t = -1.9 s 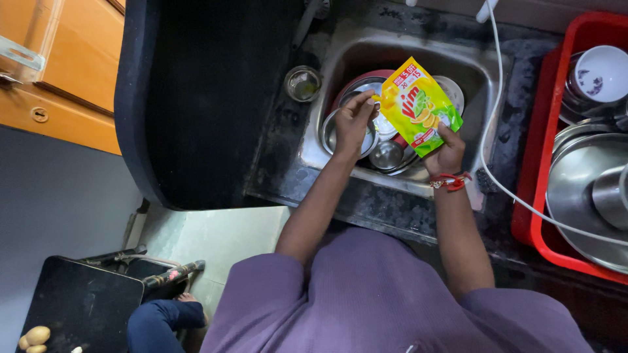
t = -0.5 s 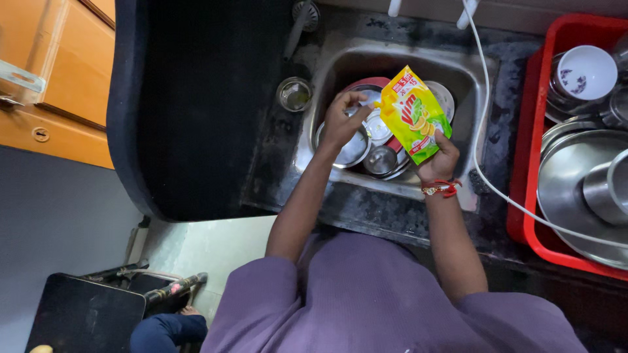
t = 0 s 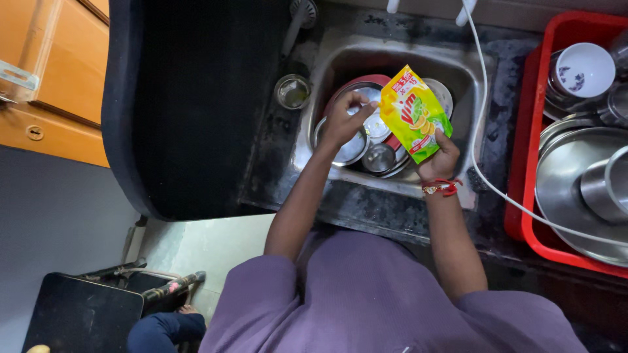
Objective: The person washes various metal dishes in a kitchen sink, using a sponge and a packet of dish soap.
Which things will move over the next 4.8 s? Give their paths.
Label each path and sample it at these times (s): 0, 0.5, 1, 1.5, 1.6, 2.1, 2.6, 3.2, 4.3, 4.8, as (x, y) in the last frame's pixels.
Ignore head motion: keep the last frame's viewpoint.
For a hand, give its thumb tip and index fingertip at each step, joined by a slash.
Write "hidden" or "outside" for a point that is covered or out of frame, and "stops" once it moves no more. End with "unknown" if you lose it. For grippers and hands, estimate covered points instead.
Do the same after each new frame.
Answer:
yellow-green Vim dish soap pouch: (414, 115) (416, 115) (417, 116) (420, 116) (419, 115) (420, 116) (444, 110) (488, 115) hidden hidden
left hand: (372, 109)/(366, 101) (376, 108)/(371, 104) (379, 108)/(374, 108) (380, 114)/(376, 100) (378, 107)/(378, 103) (384, 111)/(383, 106) (399, 103)/(399, 106) (454, 89)/(453, 82) (357, 121)/(355, 110) (366, 114)/(362, 102)
right hand: (440, 128)/(427, 111) (440, 130)/(429, 112) (442, 131)/(429, 112) (451, 128)/(434, 111) (450, 127)/(432, 111) (452, 131)/(436, 112) (471, 131)/(461, 109) (520, 144)/(500, 121) unknown

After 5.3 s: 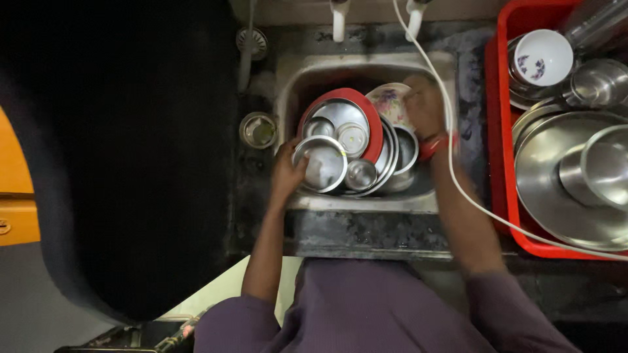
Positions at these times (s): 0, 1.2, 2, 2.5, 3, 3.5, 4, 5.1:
round steel pot with flat rim: (320, 164) (369, 98) (393, 99) (357, 163) stops
small steel soap bowl: (258, 130) (258, 130) (258, 130) (258, 130) (258, 130) (260, 127) (375, 55) (390, 55)
left hand: (307, 154)/(297, 136) (344, 84)/(344, 57) (367, 88)/(362, 66) (340, 151)/(336, 128) (254, 141)/(243, 144) (256, 132)/(252, 140) (355, 59)/(351, 70) (372, 58)/(365, 67)
right hand: (409, 95)/(412, 93) (444, 26)/(443, 21) outside outside outside unknown

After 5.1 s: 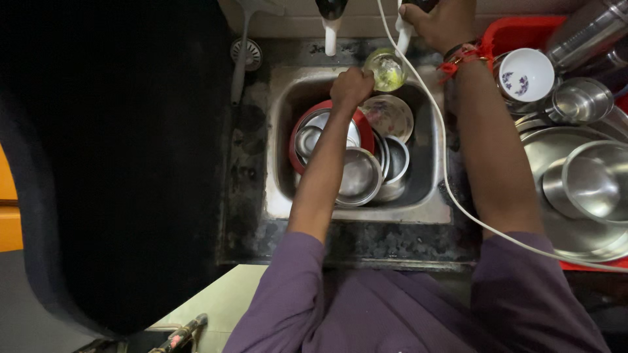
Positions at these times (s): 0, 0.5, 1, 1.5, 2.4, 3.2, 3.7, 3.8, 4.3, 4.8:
round steel pot with flat rim: (354, 176) (354, 176) (354, 176) (354, 176) (356, 176) (387, 109) (377, 115) (377, 116) (384, 102) (382, 104)
small steel soap bowl: (386, 70) (346, 107) (268, 152) (254, 156) stops
left hand: (369, 72)/(362, 79) (330, 107)/(327, 122) (258, 159)/(260, 168) (250, 162)/(249, 169) (374, 56)/(394, 60) (383, 49)/(396, 55) unknown

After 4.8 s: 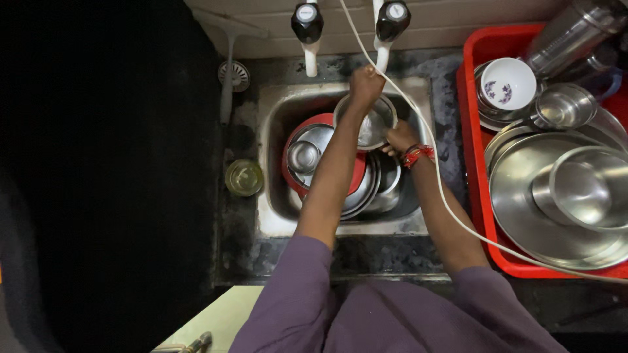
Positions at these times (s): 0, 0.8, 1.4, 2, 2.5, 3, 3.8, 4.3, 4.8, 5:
round steel pot with flat rim: (366, 121) (366, 117) (365, 119) (367, 119) (366, 120) (369, 119) (377, 133) (387, 134) stops
left hand: (381, 73)/(381, 74) (376, 71)/(377, 78) (380, 76)/(382, 79) (382, 79)/(385, 81) (384, 81)/(378, 86) (385, 84)/(386, 84) (384, 24)/(384, 10) (414, 22)/(404, 19) stops
right hand: (382, 128)/(381, 132) (384, 127)/(383, 124) (383, 128)/(382, 122) (384, 127)/(384, 120) (384, 128)/(382, 122) (387, 129)/(385, 125) (395, 144)/(393, 144) (411, 141)/(415, 128) (395, 139)/(392, 117) (396, 140)/(390, 120)

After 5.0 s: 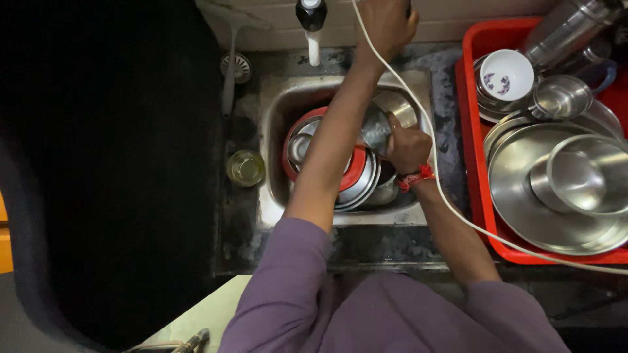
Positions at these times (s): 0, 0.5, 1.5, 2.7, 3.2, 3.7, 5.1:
round steel pot with flat rim: (384, 123) (386, 123) (346, 140) (342, 141) (339, 132) (343, 131) (344, 142)
left hand: (414, 13)/(405, 7) (412, 9)/(400, 7) (340, 161)/(306, 140) (321, 148)/(312, 111) (318, 140)/(307, 105) (318, 138)/(307, 103) (318, 149)/(314, 116)
right hand: (394, 133)/(388, 113) (399, 140)/(393, 119) (364, 156)/(373, 138) (342, 151)/(342, 147) (349, 167)/(342, 157) (356, 160)/(347, 149) (363, 160)/(351, 151)

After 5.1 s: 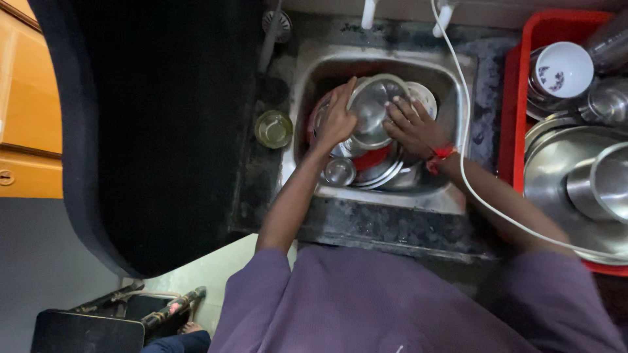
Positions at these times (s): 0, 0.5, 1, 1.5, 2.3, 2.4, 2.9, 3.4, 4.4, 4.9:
round steel pot with flat rim: (378, 111) (378, 112) (379, 110) (372, 104) (381, 112) (384, 111) (378, 122) (376, 124) (387, 129) (393, 129)
left hand: (350, 114)/(352, 80) (353, 113)/(351, 80) (352, 109)/(354, 74) (345, 107)/(346, 78) (360, 111)/(354, 91) (363, 106)/(360, 94) (361, 106)/(361, 97) (360, 105)/(364, 99) (370, 113)/(368, 104) (373, 115)/(369, 103)
right hand: (393, 134)/(384, 121) (397, 151)/(389, 142) (404, 138)/(395, 128) (403, 145)/(398, 140) (398, 137)/(398, 131) (398, 135)/(396, 131) (389, 144)/(383, 140) (386, 146)/(371, 148) (387, 151)/(368, 151) (385, 147)/(373, 142)

